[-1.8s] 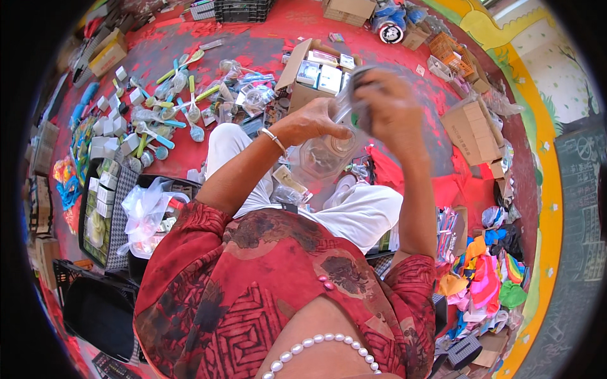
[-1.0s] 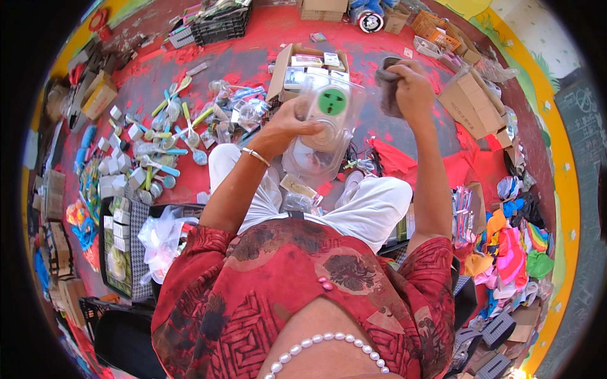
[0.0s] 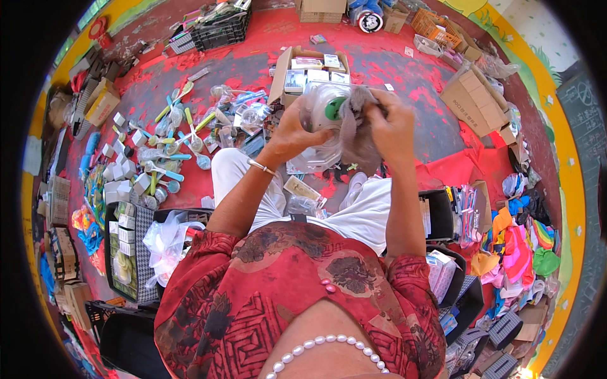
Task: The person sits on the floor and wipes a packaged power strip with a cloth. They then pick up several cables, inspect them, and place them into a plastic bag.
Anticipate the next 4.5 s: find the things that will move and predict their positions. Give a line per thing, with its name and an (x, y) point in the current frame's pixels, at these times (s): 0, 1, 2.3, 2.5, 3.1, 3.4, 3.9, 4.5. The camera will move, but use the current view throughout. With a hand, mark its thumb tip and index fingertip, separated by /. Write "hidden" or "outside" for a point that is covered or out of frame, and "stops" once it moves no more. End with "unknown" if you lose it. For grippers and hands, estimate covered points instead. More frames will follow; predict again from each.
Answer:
white and green socket in clear packaging: (322, 121) (319, 126) (309, 123) (314, 128) (297, 124) (296, 132) (303, 132) (291, 118)
grey cloth: (357, 128) (354, 108) (400, 122) (370, 108) (384, 117) (326, 98) (338, 81) (308, 117)
left hand: (331, 131)/(325, 101) (327, 131)/(325, 107) (293, 102)/(341, 105) (335, 124)/(345, 115) (329, 136)/(328, 112) (330, 130)/(324, 103) (319, 137)/(331, 109) (303, 111)/(313, 96)
right hand: (376, 106)/(371, 94) (371, 79)/(367, 73) (426, 87)/(421, 91) (391, 86)/(393, 90) (395, 91)/(394, 94) (330, 91)/(336, 83) (354, 89)/(349, 80) (315, 114)/(313, 108)

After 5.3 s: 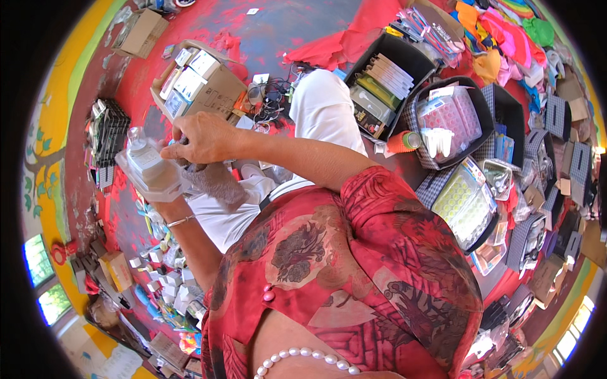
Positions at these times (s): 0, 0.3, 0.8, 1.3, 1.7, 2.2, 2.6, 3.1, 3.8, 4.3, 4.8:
white and green socket in clear packaging: (150, 168) (157, 122) (164, 125) (153, 143) (205, 43) (214, 30) (211, 71) (192, 75) (189, 51) (184, 56) (171, 74)
grey cloth: (213, 182) (228, 168) (211, 142) (236, 170) (251, 105) (258, 76) (245, 93) (221, 94) (214, 65) (205, 65) (196, 74)
left hand: (146, 158)/(144, 145) (156, 135)/(144, 130) (135, 156)/(148, 138) (128, 155)/(137, 140) (147, 146)/(153, 129) (199, 130)/(204, 127) (258, 118)/(257, 118) (267, 142)/(267, 142) (261, 142)/(260, 142) (262, 146)/(261, 145) (261, 148)/(258, 146)
right hand: (168, 169)/(181, 145) (178, 160)/(177, 128) (202, 119)/(191, 117) (192, 149)/(188, 147) (239, 69)/(231, 64) (240, 42)/(236, 44) (223, 68)/(223, 73) (201, 72)/(202, 78) (195, 46)/(195, 54) (192, 54)/(192, 56) (182, 66)/(185, 62)

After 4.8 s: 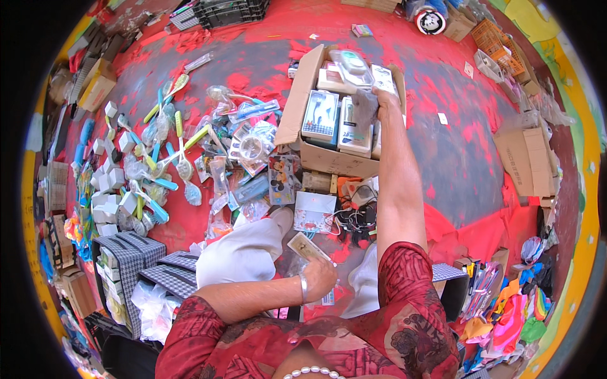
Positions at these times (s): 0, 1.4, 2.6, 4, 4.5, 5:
white and green socket in clear packaging: (353, 70) hidden hidden (376, 78) stops
grey cloth: (364, 108) (415, 153) (331, 193) (398, 204) (369, 224) (404, 196)
pale blue floral gift bag: (314, 212) (314, 212) (314, 212) (393, 155) (369, 156) (330, 160)
left hand: (325, 278)/(325, 271) (327, 254)/(330, 241) (315, 173)/(311, 157) (339, 180)/(320, 159) (321, 174)/(324, 171) (308, 177)/(307, 179)
right hand: (370, 84)/(374, 83) (421, 126)/(414, 129) (339, 182)/(341, 185) (403, 199)/(390, 194) (378, 223)/(376, 200) (422, 204)/(421, 198)

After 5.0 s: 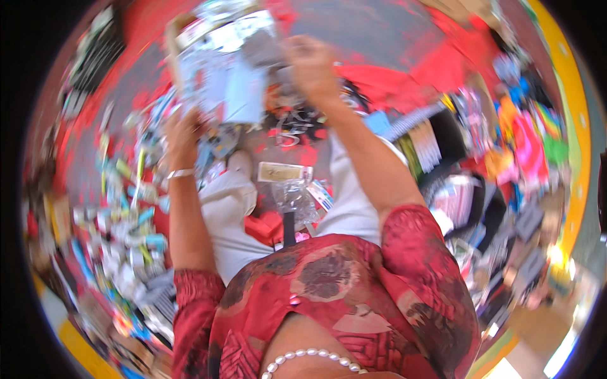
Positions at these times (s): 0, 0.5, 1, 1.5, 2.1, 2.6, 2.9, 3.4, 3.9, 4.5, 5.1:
grey cloth: (267, 55) (275, 126) (287, 115) (285, 112) (281, 94) (278, 97) (281, 104) (275, 118) (279, 127) (283, 103) (319, 124)
pale blue floral gift bag: (224, 87) (209, 89) (196, 86) (180, 82) (133, 206) (185, 230) (204, 242) (257, 300) (301, 305) hidden hidden
left hand: (198, 108)/(199, 111) (181, 109)/(181, 104) (186, 108)/(192, 104) (171, 112)/(178, 113) (129, 234)/(133, 229) (189, 252)/(188, 251) (207, 259)/(200, 260) (254, 321)/(250, 319) (299, 320)/(298, 318) (285, 324)/(283, 324) (235, 117)/(220, 90)
right hand: (286, 47)/(290, 46) (260, 105)/(269, 94) (254, 88)/(255, 90) (267, 85)/(269, 88) (268, 72)/(267, 81) (261, 78)/(262, 86) (264, 84)/(266, 91) (255, 102)/(260, 107) (258, 113)/(263, 111) (273, 71)/(277, 74) (307, 117)/(313, 111)

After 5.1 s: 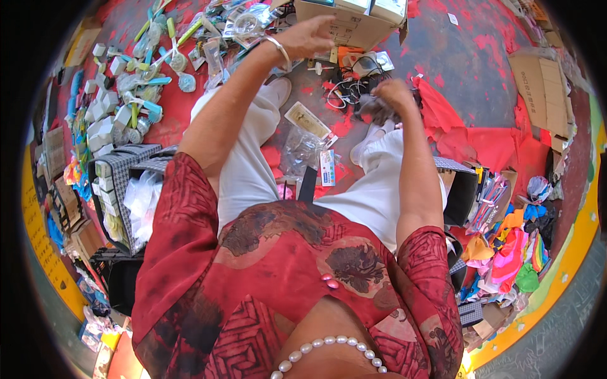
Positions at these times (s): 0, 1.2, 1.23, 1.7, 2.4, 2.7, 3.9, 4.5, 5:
grey cloth: (377, 108) (353, 119) (356, 115) (353, 102) (365, 78) (352, 86) (366, 101) (397, 104) (346, 81)
bundled black cable with colored plugs: hidden (416, 112) (416, 112) (416, 112) (416, 112) (416, 112) (416, 112) (410, 97) (355, 44)
left hand: (329, 45)/(333, 14) (311, 70)/(318, 54) (311, 74)/(318, 57) (312, 90)/(323, 74) (310, 93)/(322, 76) (308, 90)/(323, 75) (312, 91)/(322, 74) (315, 91)/(322, 77) (348, 48)/(344, 51)
right hand: (373, 94)/(381, 94) (351, 106)/(348, 103) (357, 103)/(355, 100) (353, 91)/(356, 91) (378, 80)/(379, 83) (359, 87)/(361, 90) (380, 94)/(381, 95) (409, 109)/(410, 112) (357, 71)/(355, 71)

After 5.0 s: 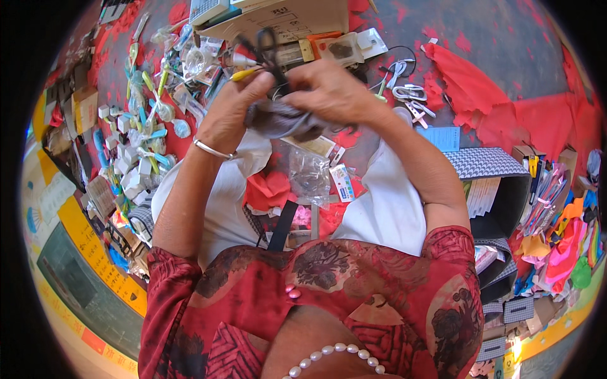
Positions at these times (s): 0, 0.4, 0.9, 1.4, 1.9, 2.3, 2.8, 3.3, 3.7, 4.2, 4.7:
grey cloth: (285, 120) (359, 91) (401, 94) (372, 111) (439, 106) (428, 109) (413, 113) (389, 94) (306, 140) (387, 98) (399, 98)
bundled black cable with colored plugs: (269, 63) (216, 96) (196, 112) (209, 105) (221, 107) (225, 109) (236, 111) (238, 101) (253, 110) (237, 111) (231, 113)
coiled white cable: (410, 93) (410, 93) (410, 93) (410, 93) (410, 93) (410, 93) (407, 91) (373, 67) (275, 96) (250, 93) (242, 98)
left hand: (262, 74)/(273, 71) (212, 66)/(218, 72) (185, 68)/(236, 76) (227, 81)/(247, 84) (235, 81)/(249, 85) (245, 90)/(254, 93) (257, 97)/(266, 97) (265, 89)/(278, 76) (285, 102)/(287, 102) (265, 102)/(266, 93) (251, 99)/(262, 90)
right hand: (292, 100)/(299, 93) (368, 86)/(362, 83) (404, 95)/(399, 85) (377, 113)/(378, 109) (448, 92)/(452, 87) (442, 86)/(446, 87) (414, 94)/(416, 91) (385, 59)/(373, 57) (300, 113)/(281, 95) (388, 77)/(399, 82) (392, 79)/(389, 81)

